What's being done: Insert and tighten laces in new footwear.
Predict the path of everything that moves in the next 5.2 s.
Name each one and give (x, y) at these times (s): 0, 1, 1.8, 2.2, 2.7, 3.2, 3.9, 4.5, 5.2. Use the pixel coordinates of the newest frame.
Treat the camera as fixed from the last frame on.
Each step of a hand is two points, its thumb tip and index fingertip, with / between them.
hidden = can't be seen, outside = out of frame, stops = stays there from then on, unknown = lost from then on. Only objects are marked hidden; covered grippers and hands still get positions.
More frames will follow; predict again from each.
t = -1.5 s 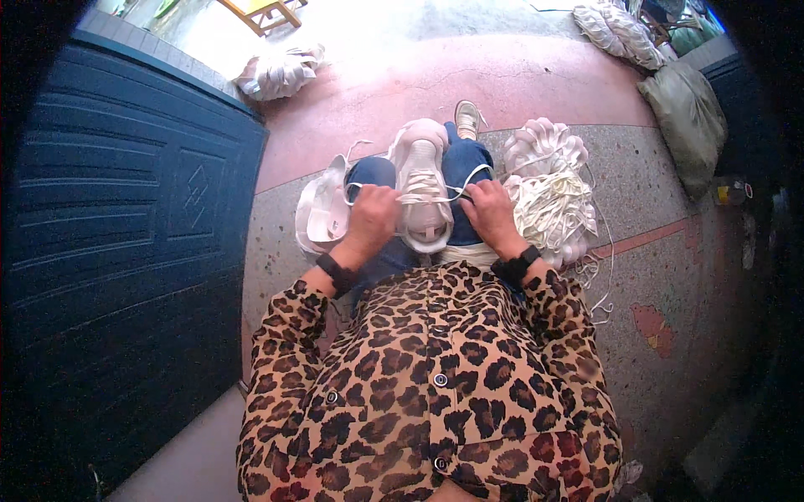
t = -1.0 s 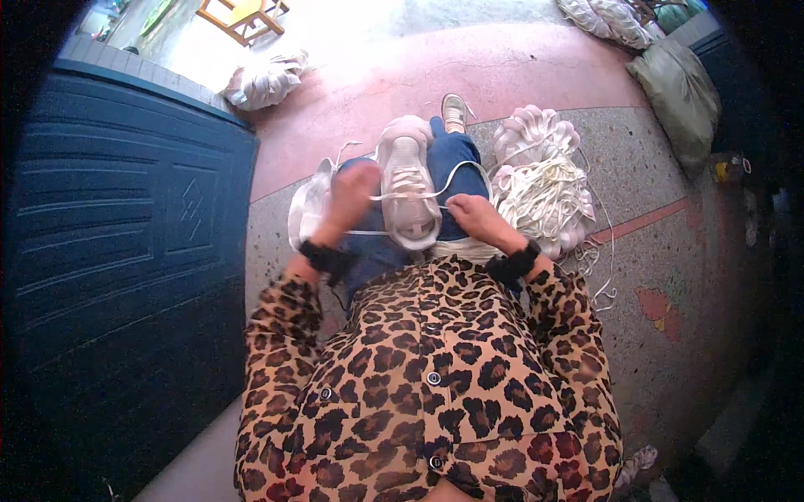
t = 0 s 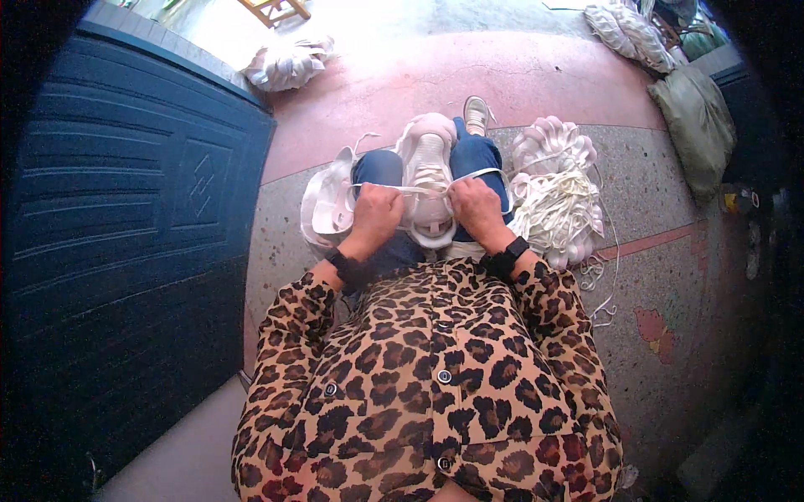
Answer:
white shoelace: (427, 187) (425, 167) (427, 171) (439, 175) (458, 183) (467, 208) (458, 176) (422, 177) (422, 175)
left hand: (402, 200)/(399, 204) (401, 187)/(398, 183) (398, 185)/(404, 180) (404, 181)/(408, 176) (437, 187)/(443, 186) (445, 185)/(444, 185) (447, 158)/(444, 161) (396, 187)/(397, 187) (383, 174)/(382, 169)
right hand: (453, 195)/(457, 193) (454, 183)/(457, 178) (465, 171)/(457, 167) (653, 140)/(637, 125) (595, 232)/(585, 238) (548, 285)/(540, 285) (656, 205)/(621, 188) (426, 200)/(430, 198) (528, 137)/(544, 162)

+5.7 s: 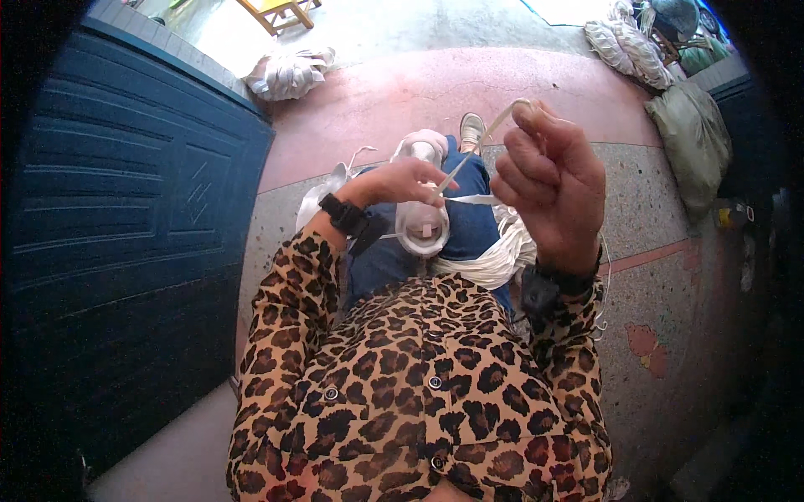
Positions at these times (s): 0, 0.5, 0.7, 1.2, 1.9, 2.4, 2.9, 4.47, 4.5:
bundle of pink-white sneaker uppers: (422, 201) (423, 194) (423, 194) (424, 195) (419, 194) (424, 191) (427, 175) (426, 185) (426, 185)
single white-pink shoe upper: (318, 201) (318, 201) (318, 201) (318, 201) (318, 201) (318, 201) (318, 201) (333, 215) (332, 214)
white shoelace: (442, 188) (425, 183) (426, 192) stops
left hand: (442, 204)/(451, 191) (355, 110)/(365, 114) (281, 119)/(286, 118) (395, 209)/(391, 204) (394, 210)/(391, 211) (409, 216)/(402, 211) (417, 224)/(417, 217) (340, 189)/(335, 173) (340, 189)/(338, 176)
right hand: (539, 103)/(531, 127) (598, 110)/(584, 109) (532, 162)/(525, 170) (457, 205)/(458, 206) (446, 208)/(453, 208) (442, 216)/(448, 214) (436, 225)/(438, 221) (522, 203)/(525, 193) (518, 203)/(520, 193)

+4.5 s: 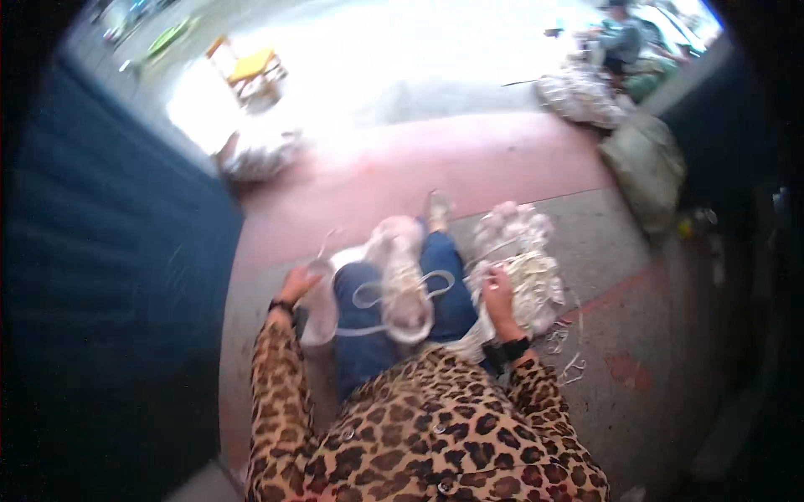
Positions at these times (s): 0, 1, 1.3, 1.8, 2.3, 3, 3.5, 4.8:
bundle of pink-white sneaker uppers: (402, 279) (402, 279) (402, 279) (402, 279) (399, 279) (401, 279) (401, 278) (385, 267)
single white-pink shoe upper: (317, 304) (315, 305) (319, 305) (342, 307) (313, 270) (305, 296) (309, 322) (309, 322)
white shoelace: (403, 284) (403, 284) (403, 284) (403, 284) (399, 265) (393, 256) (396, 262) hidden
left hand: (320, 278)/(317, 265) (293, 294)/(294, 297) (284, 282)/(289, 292) (332, 325)/(335, 323) (339, 318)/(337, 297) (304, 295)/(292, 288) (383, 345)/(373, 308) (375, 320)/(367, 295)
right hand: (486, 280)/(488, 270) (311, 367)/(318, 338) (320, 348)/(330, 343) (348, 327)/(346, 331) (438, 273)/(417, 271) (442, 268)/(424, 261) (443, 267)/(424, 262) (415, 302)/(409, 301)

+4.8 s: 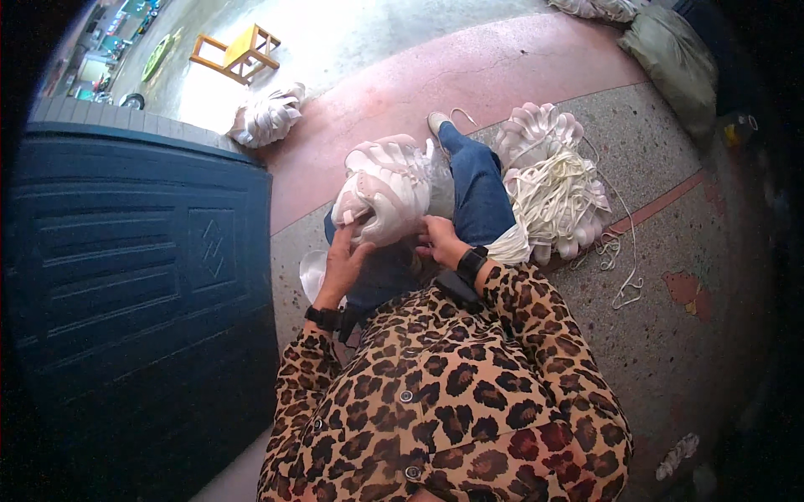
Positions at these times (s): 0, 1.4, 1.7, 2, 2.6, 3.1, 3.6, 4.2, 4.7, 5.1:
bundle of pink-white sneaker uppers: (387, 191) (234, 180) (285, 180) (341, 187) (401, 194) (403, 192) (401, 191) (400, 194) (396, 191) (402, 200)
left hand: (371, 247)/(359, 223) (225, 223)/(229, 209) (273, 217)/(271, 203) (355, 251)/(338, 221) (406, 249)/(411, 235) (413, 247)/(418, 237) (414, 250)/(418, 244) (383, 227)/(388, 222) (373, 208)/(378, 200) (376, 190)/(376, 188)
right hand: (423, 221)/(418, 222) (239, 140)/(237, 146) (293, 134)/(295, 143) (399, 180)/(391, 175) (423, 218)/(434, 211) (426, 214)/(437, 205) (421, 221)/(430, 212) (409, 238)/(397, 221) (404, 235)/(399, 223) (404, 179)/(404, 174)

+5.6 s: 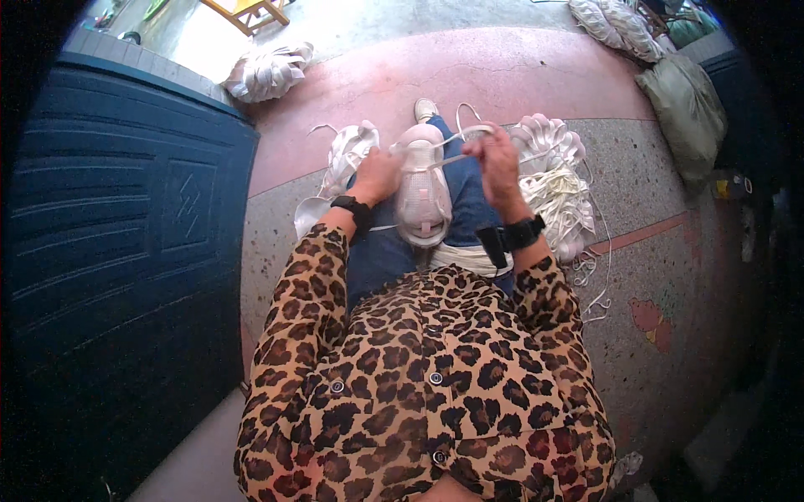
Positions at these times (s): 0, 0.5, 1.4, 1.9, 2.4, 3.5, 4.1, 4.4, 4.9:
left hand: (396, 170)/(396, 167) (294, 201)/(292, 197) (244, 212)/(243, 216) (219, 185)/(227, 162) (177, 164)/(188, 151) (421, 174)/(425, 180) (408, 178)/(415, 171) (429, 187)/(419, 187) (428, 181)/(418, 184)
right hand: (483, 134)/(475, 128) (584, 199)/(576, 194) (659, 242)/(652, 238) (700, 274)/(693, 275) (711, 275)/(707, 277) (441, 179)/(440, 176) (427, 192)/(437, 181) (438, 190)/(438, 183) (436, 188)/(436, 180)

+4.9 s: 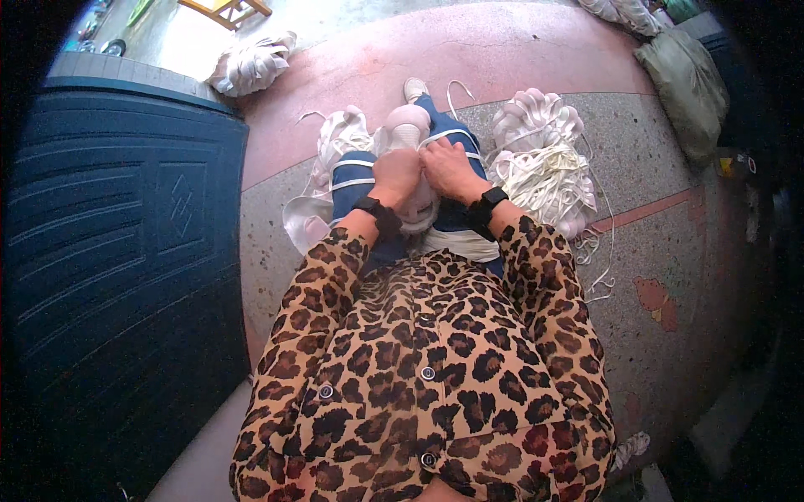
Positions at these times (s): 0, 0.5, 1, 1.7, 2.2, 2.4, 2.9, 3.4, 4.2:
white shoelace: (420, 148) (418, 147) (421, 141) (405, 153) (422, 159) (419, 158) (389, 160) (388, 143) (390, 140)
left hand: (417, 162)/(408, 166) (417, 163)/(405, 164) (417, 169)/(411, 166) (364, 156)/(369, 152) (411, 142)/(424, 138) (407, 134)/(415, 119) (375, 171)/(383, 167) (382, 160)/(382, 163) (387, 156)/(382, 157)
right hand: (427, 168)/(426, 160) (425, 167)/(427, 160) (424, 171)/(421, 162) (579, 174)/(574, 164) (442, 220)/(450, 224) (488, 222)/(489, 227) (401, 158)/(403, 153) (402, 146)/(409, 144) (402, 148)/(410, 144)

